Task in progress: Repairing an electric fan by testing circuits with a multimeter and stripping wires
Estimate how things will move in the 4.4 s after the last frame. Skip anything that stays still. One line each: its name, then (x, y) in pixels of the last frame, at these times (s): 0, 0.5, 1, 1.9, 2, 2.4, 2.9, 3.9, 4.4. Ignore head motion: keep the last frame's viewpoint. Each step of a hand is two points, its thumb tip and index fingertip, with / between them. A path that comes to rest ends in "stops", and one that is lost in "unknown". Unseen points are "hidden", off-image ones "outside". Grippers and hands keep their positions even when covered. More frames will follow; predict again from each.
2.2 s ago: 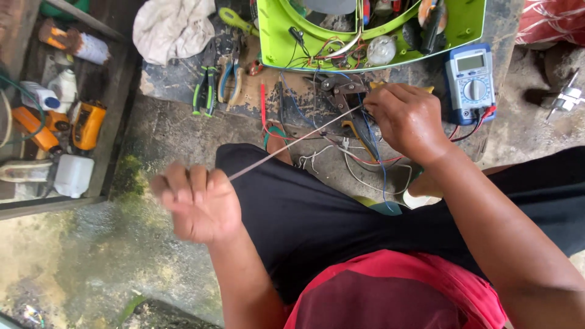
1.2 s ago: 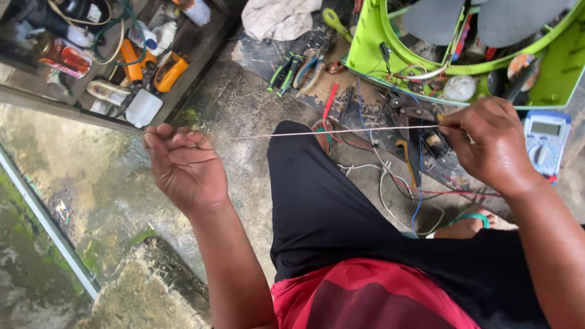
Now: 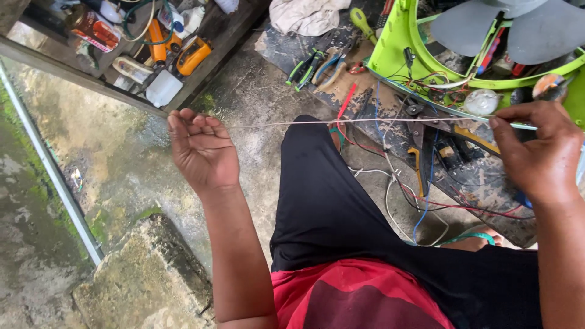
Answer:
thin pale pink wire: (347, 121) (347, 122) (321, 138) (288, 136) (289, 136) (284, 146) (365, 138) (421, 144) (434, 139)
left hand: (172, 123)/(174, 114) (170, 123)/(170, 114) (123, 115)/(124, 108) (127, 84)/(131, 78) (131, 83)/(134, 77) (129, 81)/(131, 80) (205, 102)/(208, 100) (413, 142)/(414, 135) (428, 142)/(429, 145)
right hand: (500, 124)/(505, 116) (498, 123)/(504, 121) (442, 157)/(436, 150) (408, 176)/(399, 165) (408, 176)/(399, 168) (395, 188)/(388, 184) (436, 152)/(431, 142) (434, 152)/(430, 145) (447, 145)/(446, 137)

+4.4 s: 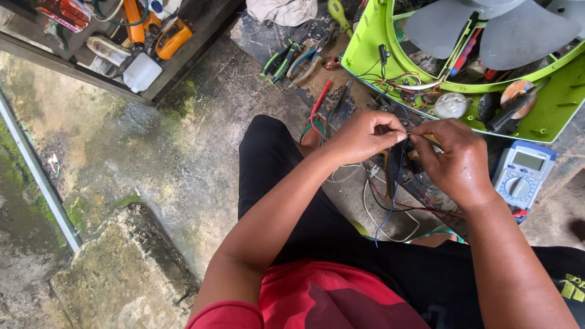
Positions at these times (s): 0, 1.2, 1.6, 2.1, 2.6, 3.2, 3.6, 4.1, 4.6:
thin pale pink wire: (407, 135) (378, 111) (380, 114) (377, 112) (375, 112) (377, 113) (380, 111) (381, 121) (373, 106)
blue multimeter's rotary dial: (517, 187) (517, 187) (517, 187) (517, 187) (493, 181) (497, 180) (495, 183) (496, 179) (496, 179)
left hand: (400, 139)/(401, 141) (371, 115)/(366, 114) (371, 122)/(368, 119) (368, 119)/(366, 117) (372, 119)/(368, 117) (373, 115)/(370, 117) (376, 114)/(374, 115) (380, 111)/(377, 114) (371, 108)/(369, 110)
right hand: (419, 142)/(418, 134) (465, 138)/(475, 130) (527, 188)/(532, 176) (495, 200)/(495, 184) (493, 186)/(499, 178) (502, 185)/(506, 197) (504, 186)/(507, 198) (400, 225)/(404, 218) (388, 233)/(392, 226)

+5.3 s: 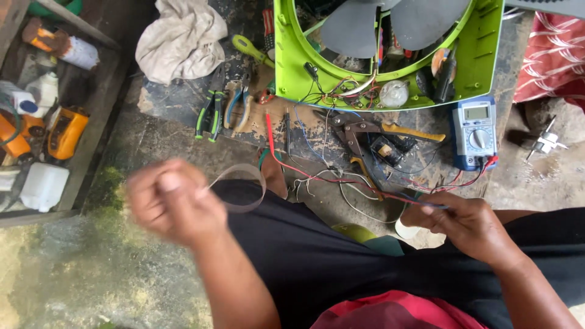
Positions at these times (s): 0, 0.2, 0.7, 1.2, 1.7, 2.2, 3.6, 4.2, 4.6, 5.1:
thin pale pink wire: (256, 174) (288, 229) (322, 228) (325, 241) (334, 254) (339, 251) (337, 207) (340, 214) (338, 215) (330, 194)
red multimeter probe: (270, 133) (270, 133) (280, 128) (308, 142) (345, 120) (372, 103) (329, 123) (339, 122) (351, 118) (369, 115)
black multimeter probe: (287, 132) (287, 132) (287, 132) (352, 184) (343, 149) (365, 135) (338, 156) (346, 161) (360, 172) (403, 118)
left hand: (172, 174)/(172, 179) (249, 163)/(245, 160) (305, 156)/(307, 155) (341, 159)/(343, 157) (363, 180)/(362, 181) (347, 160)/(350, 156) (346, 136)/(348, 137) (352, 139)/(354, 133) (361, 135)/(365, 133) (373, 132)/(376, 132)
right hand: (429, 212)/(420, 208) (438, 200)/(430, 206) (413, 220)/(408, 207) (390, 174)/(376, 177) (354, 143)/(343, 147) (370, 125)/(361, 123) (359, 146)/(358, 156) (362, 144)/(360, 148) (382, 164)/(373, 153) (407, 128)/(403, 114)

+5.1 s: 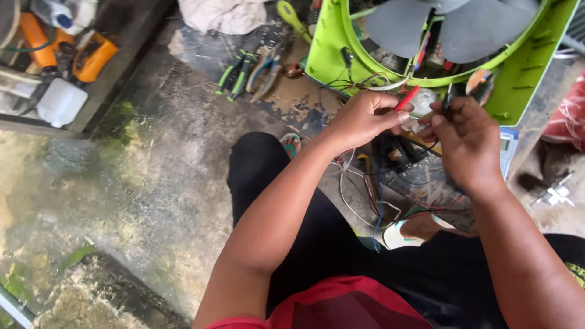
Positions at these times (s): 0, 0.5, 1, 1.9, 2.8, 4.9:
thin pale pink wire: (346, 169) (347, 178) (341, 171) (377, 132) (402, 111) hidden
red multimeter probe: (407, 100) (420, 109) (416, 116) (393, 138) (437, 119) hidden
black multimeter probe: (448, 101) (443, 101) (423, 112) (398, 134) (447, 121) hidden
left hand: (405, 117)/(406, 119) (408, 123)/(411, 118) (399, 125)/(405, 121) (373, 68)/(394, 53) (395, 115)/(398, 68) (411, 115)/(415, 109)
right hand: (438, 123)/(438, 109) (430, 105)/(438, 100) (391, 124)/(402, 107) (377, 144)/(380, 147) (414, 118)/(415, 119) unknown

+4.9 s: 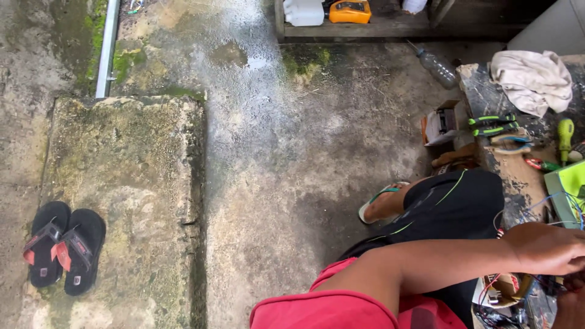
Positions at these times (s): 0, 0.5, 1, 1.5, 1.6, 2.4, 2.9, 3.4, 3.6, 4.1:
thin pale pink wire: hidden hidden hidden outside outside outside outside outside outside (555, 256)
left hand: (579, 259)/outside (583, 250)/(582, 241) (574, 258)/(573, 251) outside outside outside outside outside outside outside

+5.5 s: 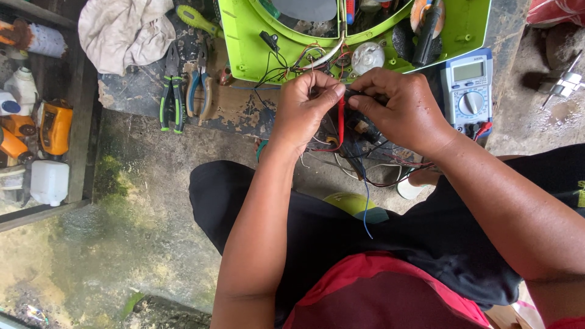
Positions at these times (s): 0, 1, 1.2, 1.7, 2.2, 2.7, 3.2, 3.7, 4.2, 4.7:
black multimeter probe: (356, 92) (352, 94) (352, 94) (357, 95) (359, 95) (360, 97) (371, 109) stops
left hand: (346, 89)/(342, 91) (334, 86)/(332, 86) (337, 88)/(334, 88) (343, 97)/(342, 97) (343, 99)/(342, 98) (344, 100)/(343, 99) (345, 98)/(343, 97) (342, 95)/(342, 96) stops
right hand: (351, 102)/(353, 91) (354, 105)/(353, 89) (354, 107)/(351, 90) (356, 106)/(354, 88) (358, 108)/(353, 90) (359, 110)/(354, 92) (453, 50)/(460, 30) (474, 105)/(481, 100) (472, 104)/(475, 98) (470, 98)/(475, 95)

